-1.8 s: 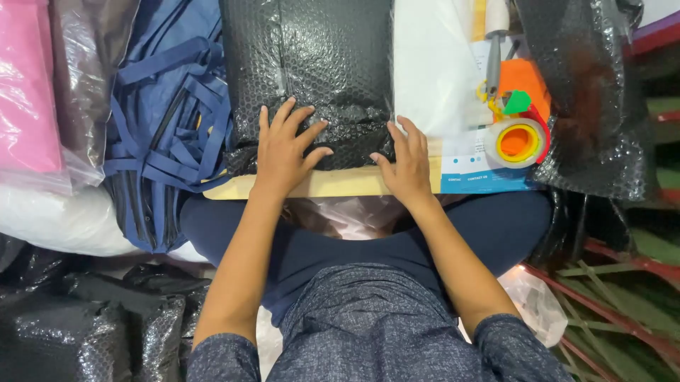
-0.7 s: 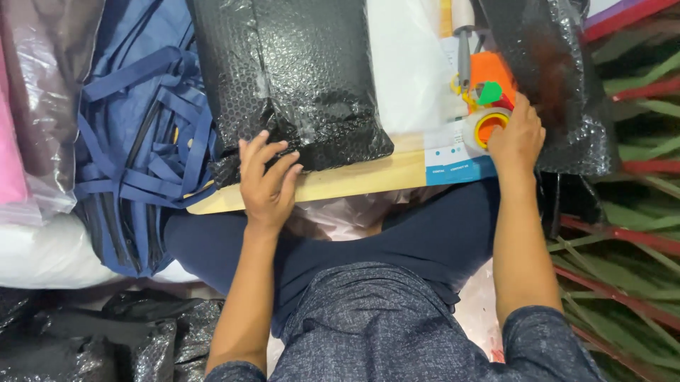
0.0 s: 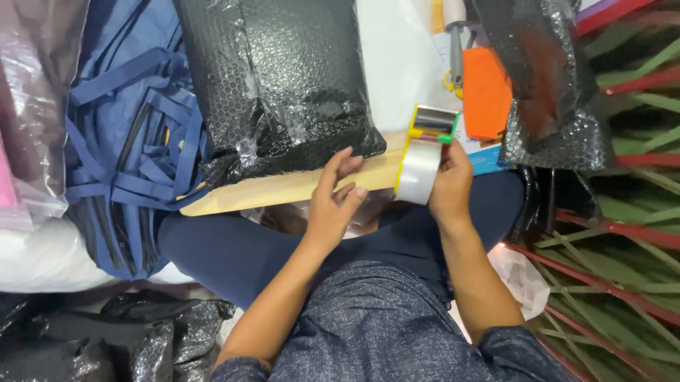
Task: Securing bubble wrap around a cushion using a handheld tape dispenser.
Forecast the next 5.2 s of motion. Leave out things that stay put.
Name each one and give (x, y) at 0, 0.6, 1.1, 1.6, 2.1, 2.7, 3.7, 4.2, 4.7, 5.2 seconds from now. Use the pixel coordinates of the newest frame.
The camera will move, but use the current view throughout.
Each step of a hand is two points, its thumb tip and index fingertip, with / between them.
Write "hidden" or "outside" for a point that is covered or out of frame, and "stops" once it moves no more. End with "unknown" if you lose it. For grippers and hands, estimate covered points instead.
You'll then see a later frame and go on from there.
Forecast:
yellow, red and green tape dispenser: (425, 156) (339, 208) (334, 216) (332, 217) (330, 222) (327, 225) (320, 228) (315, 229) (319, 224) (323, 208)
left hand: (367, 189)/(349, 153) (336, 196)/(337, 174) (336, 201)/(337, 179) (347, 217)/(337, 175) (347, 217)/(339, 187) (332, 196)/(337, 186) (331, 202)/(336, 194) (327, 205)/(333, 197) (329, 200)/(330, 190) (334, 185)/(333, 175)
right hand: (408, 156)/(423, 138) (364, 182)/(363, 158) (346, 184)/(355, 184) (354, 182)/(361, 181) (355, 181)/(361, 185) (354, 182)/(361, 186) (346, 188)/(350, 192) (342, 196)/(344, 196) (348, 184)/(346, 188) (349, 168)/(346, 171)

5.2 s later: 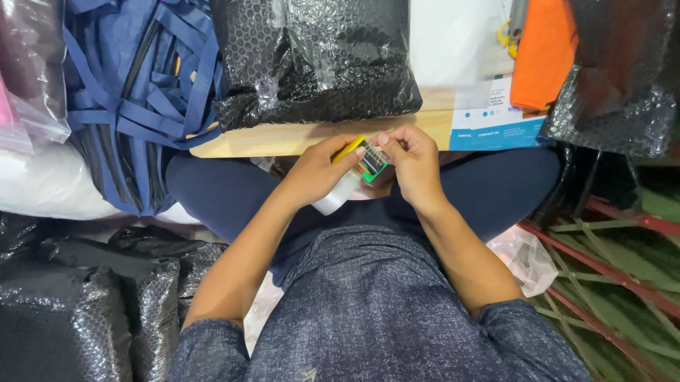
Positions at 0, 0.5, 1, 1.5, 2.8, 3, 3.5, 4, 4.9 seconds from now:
yellow, red and green tape dispenser: (348, 177) (347, 178) (347, 176) (348, 185) (366, 167) (369, 164) (368, 164) (369, 160) (388, 137)
left hand: (362, 154)/(360, 143) (362, 151)/(361, 147) (365, 147)/(362, 144) (357, 150)/(369, 152) (371, 173)/(373, 145) (370, 173)/(374, 145) (373, 177)/(376, 145) (372, 172)/(379, 141) (358, 108)/(369, 98)
right hand: (378, 137)/(374, 141) (384, 138)/(382, 144) (383, 131)/(380, 138) (383, 135)/(382, 142) (377, 143)/(380, 147) (376, 146)/(380, 151) (378, 150)/(382, 156) (380, 147)/(383, 153) (376, 194)/(378, 192)

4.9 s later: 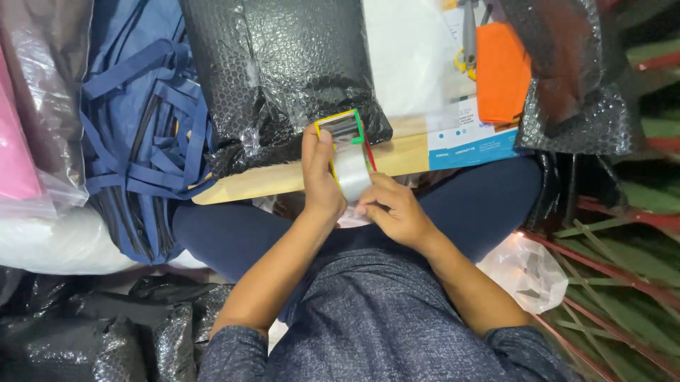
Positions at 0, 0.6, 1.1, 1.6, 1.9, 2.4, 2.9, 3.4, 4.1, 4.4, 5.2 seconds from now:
yellow, red and green tape dispenser: (347, 158) (466, 90) (456, 93) stops
strip of clear tape: (359, 210) (449, 136) (433, 128) (352, 179) (341, 189) (322, 203) (330, 187) (325, 128) (302, 112) stops
left hand: (324, 135)/(335, 124) (266, 139)/(258, 123) (286, 172)/(278, 153) (346, 181)/(342, 175) (330, 182)/(329, 184) (307, 198)/(305, 191) (299, 183)/(296, 170) (283, 133)/(276, 131) (278, 121)/(272, 121) (274, 118)/(267, 122) (275, 116)/(271, 121)
right hand: (356, 209)/(358, 208) (444, 132)/(456, 139) (419, 121)/(436, 131) (346, 174)/(352, 161) (337, 202)/(326, 165) (340, 171)/(328, 197) (347, 175)/(348, 175) (334, 139)/(334, 121) (318, 107)/(319, 84) (311, 119)/(309, 79) (305, 107)/(305, 104)

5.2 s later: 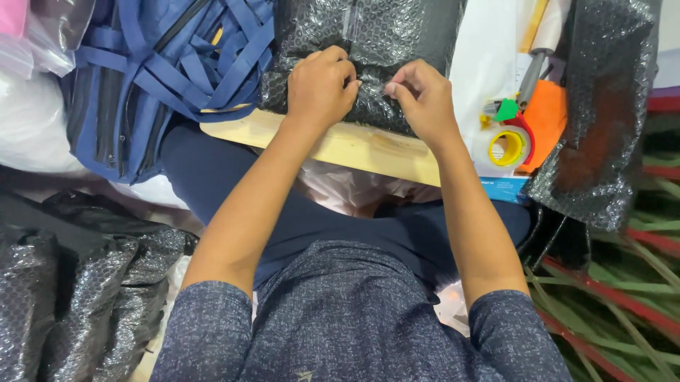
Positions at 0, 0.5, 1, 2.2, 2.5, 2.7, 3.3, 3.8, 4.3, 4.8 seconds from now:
yellow, red and green tape dispenser: (506, 142) (506, 142) (506, 142) (506, 142) (506, 142) (506, 142) (506, 142) (491, 154) (480, 155) (383, 177)
strip of clear tape: (373, 87) (365, 84) (363, 78) (386, 96) stops
left hand: (352, 81)/(346, 84) (351, 80)/(345, 83) (351, 79)/(345, 81) (284, 101)/(260, 60) (272, 102)/(262, 85) (267, 92)/(247, 73) (267, 99)/(253, 94) (257, 107)/(249, 95) (360, 155)/(357, 123) (386, 154)/(388, 133)
right hand: (391, 88)/(396, 85) (376, 87)/(378, 75) (375, 87)/(375, 54) (414, 129)/(434, 109) (416, 128)/(421, 108) (413, 131)/(405, 115) (416, 147)/(418, 126) (499, 159)/(517, 132) (485, 160)/(511, 145) (423, 170)/(424, 167)

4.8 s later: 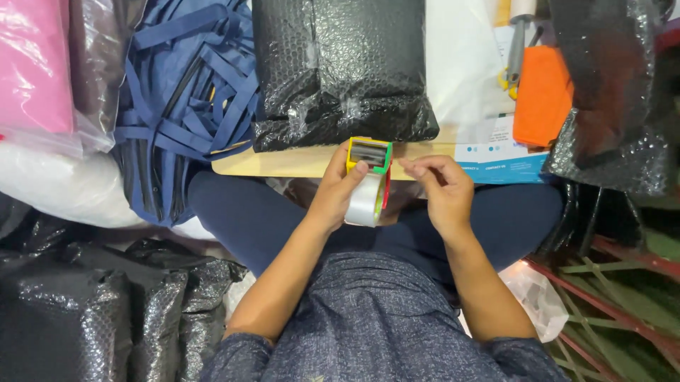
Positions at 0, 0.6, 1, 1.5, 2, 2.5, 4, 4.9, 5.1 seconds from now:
yellow, red and green tape dispenser: (369, 183) (349, 179) (344, 177) (338, 175) (337, 173) (332, 180) (332, 193) stops
left hand: (364, 162)/(367, 140) (360, 162)/(353, 137) (360, 165)/(349, 135) (358, 163)/(346, 132) (350, 157)/(341, 130) (347, 158)/(347, 137) (348, 171)/(352, 156) (352, 171)/(355, 155) (354, 172)/(356, 155)
right hand: (410, 166)/(411, 164) (396, 159)/(401, 161) (402, 151)/(393, 165) (393, 154)/(391, 186) (387, 140)/(381, 134) (351, 150)/(358, 150) (361, 159)/(364, 159) (366, 145)/(370, 153) (363, 145)/(366, 151)

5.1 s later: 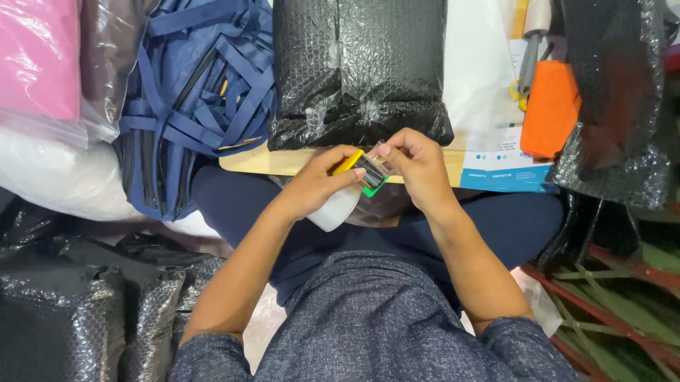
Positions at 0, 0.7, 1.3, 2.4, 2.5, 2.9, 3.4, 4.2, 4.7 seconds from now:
yellow, red and green tape dispenser: (346, 191) (352, 186) (356, 150) (505, 131) (508, 131) (515, 130) stops
strip of clear tape: hidden hidden (394, 202) (480, 172) (482, 168) (465, 179) (365, 191) (339, 213) (344, 204)
left hand: (366, 172)/(368, 155) (364, 181)/(366, 156) (355, 145)/(349, 118) (448, 107)/(456, 88) (429, 135)/(438, 115) (414, 197)/(413, 161) (362, 185)/(363, 183) (337, 218)/(329, 209) (339, 206)/(331, 168)
right hand: (376, 144)/(378, 152) (376, 159)/(379, 166) (393, 190)/(396, 194) (478, 169)/(489, 176) (482, 166)/(494, 173) (461, 170)/(469, 177) (406, 239)/(375, 194) (360, 203)/(350, 215) (361, 195)/(364, 191)

